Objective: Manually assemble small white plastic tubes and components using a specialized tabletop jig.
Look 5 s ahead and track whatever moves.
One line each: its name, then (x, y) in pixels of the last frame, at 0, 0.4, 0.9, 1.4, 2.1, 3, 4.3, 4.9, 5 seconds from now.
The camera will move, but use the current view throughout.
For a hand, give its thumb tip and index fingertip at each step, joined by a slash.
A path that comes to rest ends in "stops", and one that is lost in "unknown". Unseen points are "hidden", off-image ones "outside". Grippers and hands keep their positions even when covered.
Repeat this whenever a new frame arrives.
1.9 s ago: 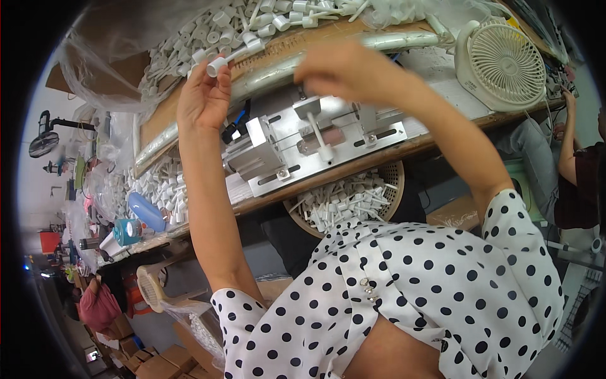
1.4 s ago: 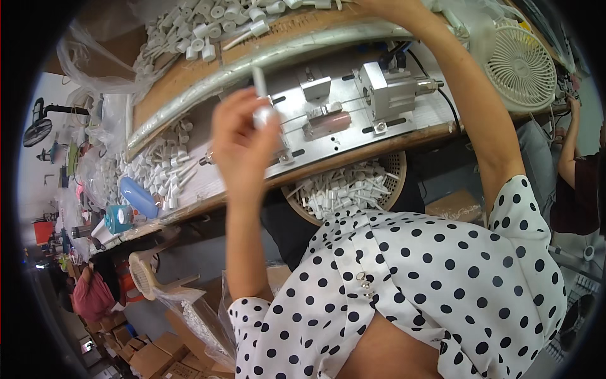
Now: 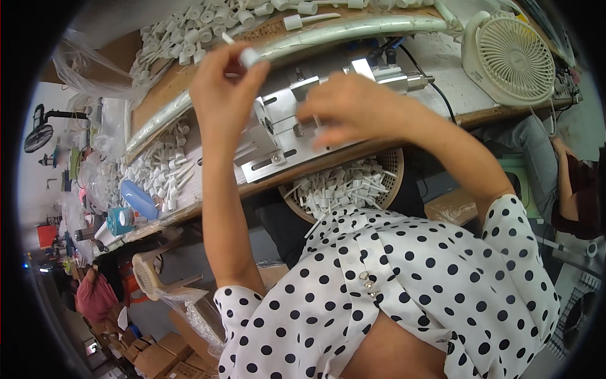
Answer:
white plastic tube with cap: (244, 53) (312, 106) (319, 131) hidden hidden hidden hidden hidden hidden
white plastic tube with cap: (303, 21) (288, 20) (348, 118) (309, 103) hidden hidden hidden hidden hidden
white plastic tube with cap: hidden hidden hidden (204, 47) (310, 102) hidden hidden hidden hidden
white plastic tube with cap: hidden hidden hidden hidden (351, 16) (309, 103) hidden hidden hidden
white plastic tube with cap: hidden hidden hidden hidden hidden hidden (315, 105) (325, 141) hidden
white plastic tube with cap: hidden hidden hidden hidden hidden hidden (187, 54) (296, 154) (308, 104)
left hand: (266, 69)/(252, 53) (325, 150)/(327, 127) (296, 105)/(291, 87) (210, 45)/(202, 38) (330, 137)/(326, 122) (196, 49)/(180, 42) (192, 52)/(187, 44) (300, 137)/(292, 122) (327, 141)/(322, 127)
right hand: (313, 133)/(308, 108) (285, 25)/(300, 17) (351, 126)/(346, 108) (322, 140)/(324, 132) (357, 19)/(347, 14) (321, 146)/(317, 132) (332, 143)/(331, 131) (296, 14)/(300, 6) (294, 8)/(301, 2)

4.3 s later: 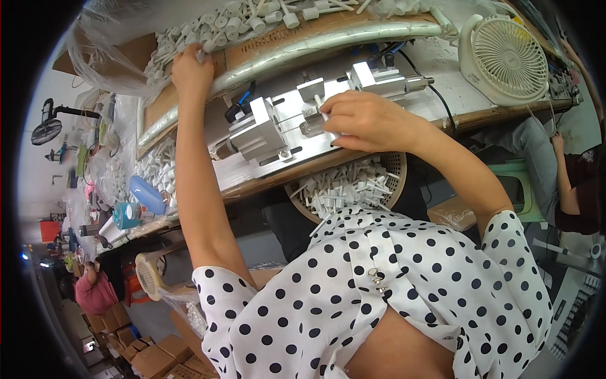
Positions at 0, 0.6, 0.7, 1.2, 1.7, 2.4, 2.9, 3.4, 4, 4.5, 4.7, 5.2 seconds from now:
white plastic tube with cap: (320, 104) (329, 138) hidden hidden hidden hidden hidden hidden hidden hidden hidden hidden
white plastic tube with cap: (201, 56) (302, 150) (314, 104) (314, 100) hidden hidden hidden hidden hidden hidden hidden hidden
white plastic tube with cap: hidden hidden hidden (345, 43) (314, 103) hidden hidden hidden hidden hidden hidden hidden
white plastic tube with cap: hidden hidden hidden hidden (244, 39) (317, 102) (324, 126) hidden hidden hidden hidden hidden
white plastic tube with cap: hidden hidden hidden hidden hidden hidden (351, 93) (315, 102) hidden hidden hidden hidden
white plastic tube with cap: hidden hidden hidden hidden hidden (229, 63) (229, 63) (229, 48) (315, 102) (331, 127) (331, 127) hidden
white plastic tube with cap: hidden hidden hidden hidden hidden hidden (343, 30) (343, 30) (345, 19) (350, 94) (319, 104) (325, 123)
white plastic tube with cap: hidden hidden hidden hidden hidden hidden hidden hidden hidden hidden (296, 11) (288, 95)
left hand: (206, 54)/(201, 46) (306, 134)/(299, 120) (332, 139)/(326, 126) (332, 131)/(327, 118) (236, 47)/(234, 38) (340, 135)/(328, 117) (304, 100)/(295, 83) (228, 60)/(226, 51) (339, 135)/(332, 118) (305, 47)/(297, 38) (290, 16)/(284, 10) (301, 105)/(290, 97)
right hand: (336, 140)/(335, 129) (303, 22)/(307, 14) (301, 16)/(307, 10) (343, 54)/(338, 38) (328, 137)/(328, 132) (317, 14)/(321, 8) (353, 109)/(345, 89) (332, 141)/(325, 126) (343, 21)/(337, 17) (349, 137)/(351, 113) (332, 149)/(335, 128) (308, 78)/(306, 62)

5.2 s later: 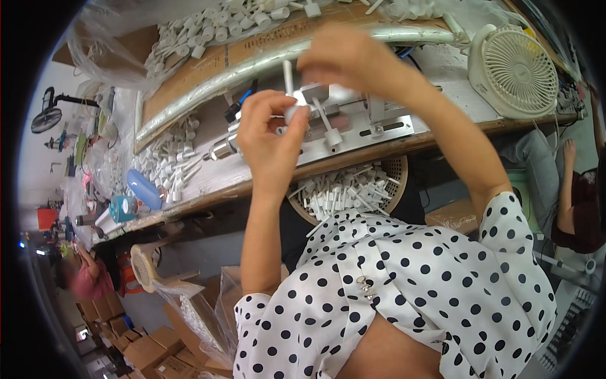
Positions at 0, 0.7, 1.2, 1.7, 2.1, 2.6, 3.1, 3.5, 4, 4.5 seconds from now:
white plastic tube with cap: (291, 97) (318, 102) hidden hidden hidden hidden hidden hidden hidden hidden
white plastic tube with cap: hidden (345, 58) (321, 107) (329, 136) hidden hidden hidden hidden hidden hidden
white plastic tube with cap: hidden hidden hidden (279, 57) (322, 138) (321, 110) hidden hidden hidden hidden
white plastic tube with cap: hidden hidden hidden hidden hidden (360, 83) (319, 104) (344, 160) hidden hidden
white plastic tube with cap: hidden hidden hidden (267, 35) (267, 35) (267, 35) (243, 36) (323, 123) (329, 128) hidden
white plastic tube with cap: hidden hidden hidden (303, 20) (303, 20) (303, 20) (303, 20) (295, 32) (363, 94) (320, 105)
left hand: (304, 108)/(293, 99) (345, 133)/(333, 117) (290, 10)/(277, 4) (283, 65)/(280, 52) (331, 149)/(326, 129) (324, 107)/(318, 91) (249, 43)/(248, 32) (333, 147)/(327, 127) (326, 104)/(311, 90) (288, 35)/(282, 29)
right hand: (313, 79)/(311, 63) (350, 79)/(341, 55) (336, 147)/(333, 133) (326, 43)/(329, 27) outside (352, 106)/(365, 82) (328, 152)/(332, 128) (298, 24)/(297, 19) (357, 115)/(344, 90) (327, 152)/(329, 133)

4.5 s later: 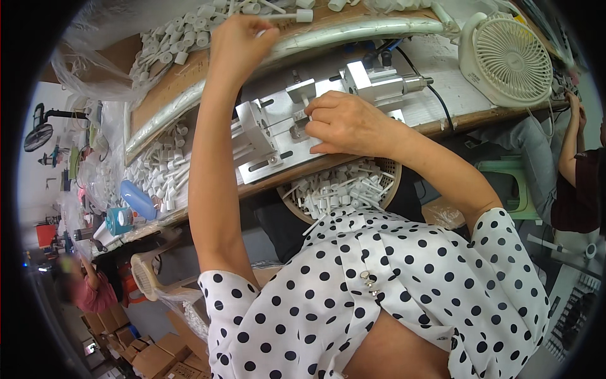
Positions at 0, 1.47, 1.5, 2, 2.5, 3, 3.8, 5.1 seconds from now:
white plastic tube with cap: (292, 16) (305, 100) (305, 100) hidden hidden hidden hidden hidden
white plastic tube with cap: hidden (351, 96) (352, 103) (305, 103) (326, 138) hidden hidden hidden
white plastic tube with cap: hidden hidden hidden outside (287, 98) (306, 103) hidden hidden
white plastic tube with cap: hidden hidden hidden hidden (336, 2) (342, 62) (314, 124) hidden
white plastic tube with cap: hidden hidden hidden hidden hidden hidden (226, 39) (306, 103)
left hand: (271, 34)/(264, 29) (333, 129)/(322, 116) (326, 120)/(317, 110) (312, 5)/outside (303, 113)/(292, 94) (328, 141)/(322, 121) (235, 40)/(232, 28) (331, 141)/(324, 124)
right hand: (318, 151)/(318, 132) (344, 113)/(329, 80) (348, 126)/(336, 94) (321, 140)/(314, 132) (336, 4)/(341, 1) (345, 85)/(339, 60) (318, 122)/(312, 101) (352, 105)/(351, 78)

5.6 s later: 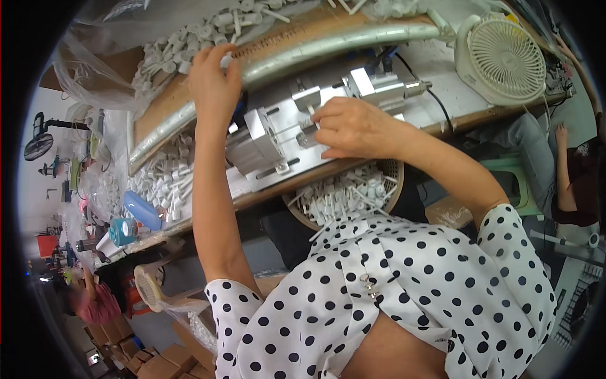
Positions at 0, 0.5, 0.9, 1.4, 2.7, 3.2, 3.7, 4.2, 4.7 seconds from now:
white plastic tube with cap: (312, 114) (329, 149) hidden hidden hidden hidden hidden hidden hidden
white plastic tube with cap: (226, 62) (285, 126) (312, 110) (330, 145) hidden hidden hidden hidden hidden
white plastic tube with cap: hidden hidden (308, 28) (334, 114) hidden hidden hidden hidden hidden
white plastic tube with cap: hidden hidden hidden hidden (311, 110) (308, 110) (315, 182) (328, 206) hidden
white plastic tube with cap: hidden hidden hidden hidden (326, 47) (355, 99) (311, 113) (311, 111) (307, 116)
left hand: (235, 61)/(233, 51) (296, 144)/(286, 124) (334, 147)/(328, 129) (265, 61)/(257, 50) (334, 139)/(323, 124) (334, 137)/(322, 117) (324, 192)/(314, 179) (333, 204)/(326, 190) (314, 202)/(310, 190)
right hand: (326, 155)/(327, 139) (274, 20)/(270, 15) (319, 29)/(315, 23) (332, 128)/(327, 102) (318, 59)/(314, 37) (352, 125)/(353, 96) (326, 158)/(327, 140) (328, 156)/(327, 139) (326, 151)/(327, 132)

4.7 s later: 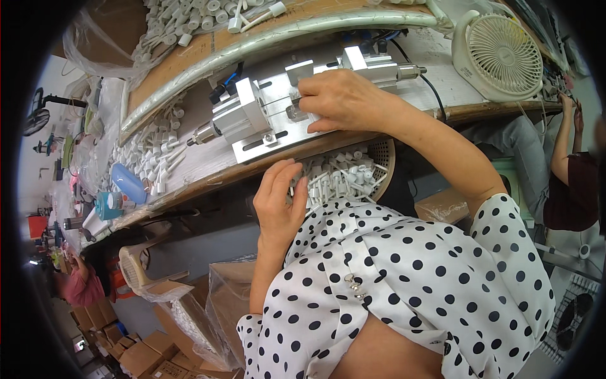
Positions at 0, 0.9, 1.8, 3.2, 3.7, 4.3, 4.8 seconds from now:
large clear plastic bag of parts: (102, 38) (102, 38) (102, 38) (102, 38) (102, 38) (102, 38) outside
right hand: (315, 128)/(318, 108) (427, 269)/(438, 145) unknown

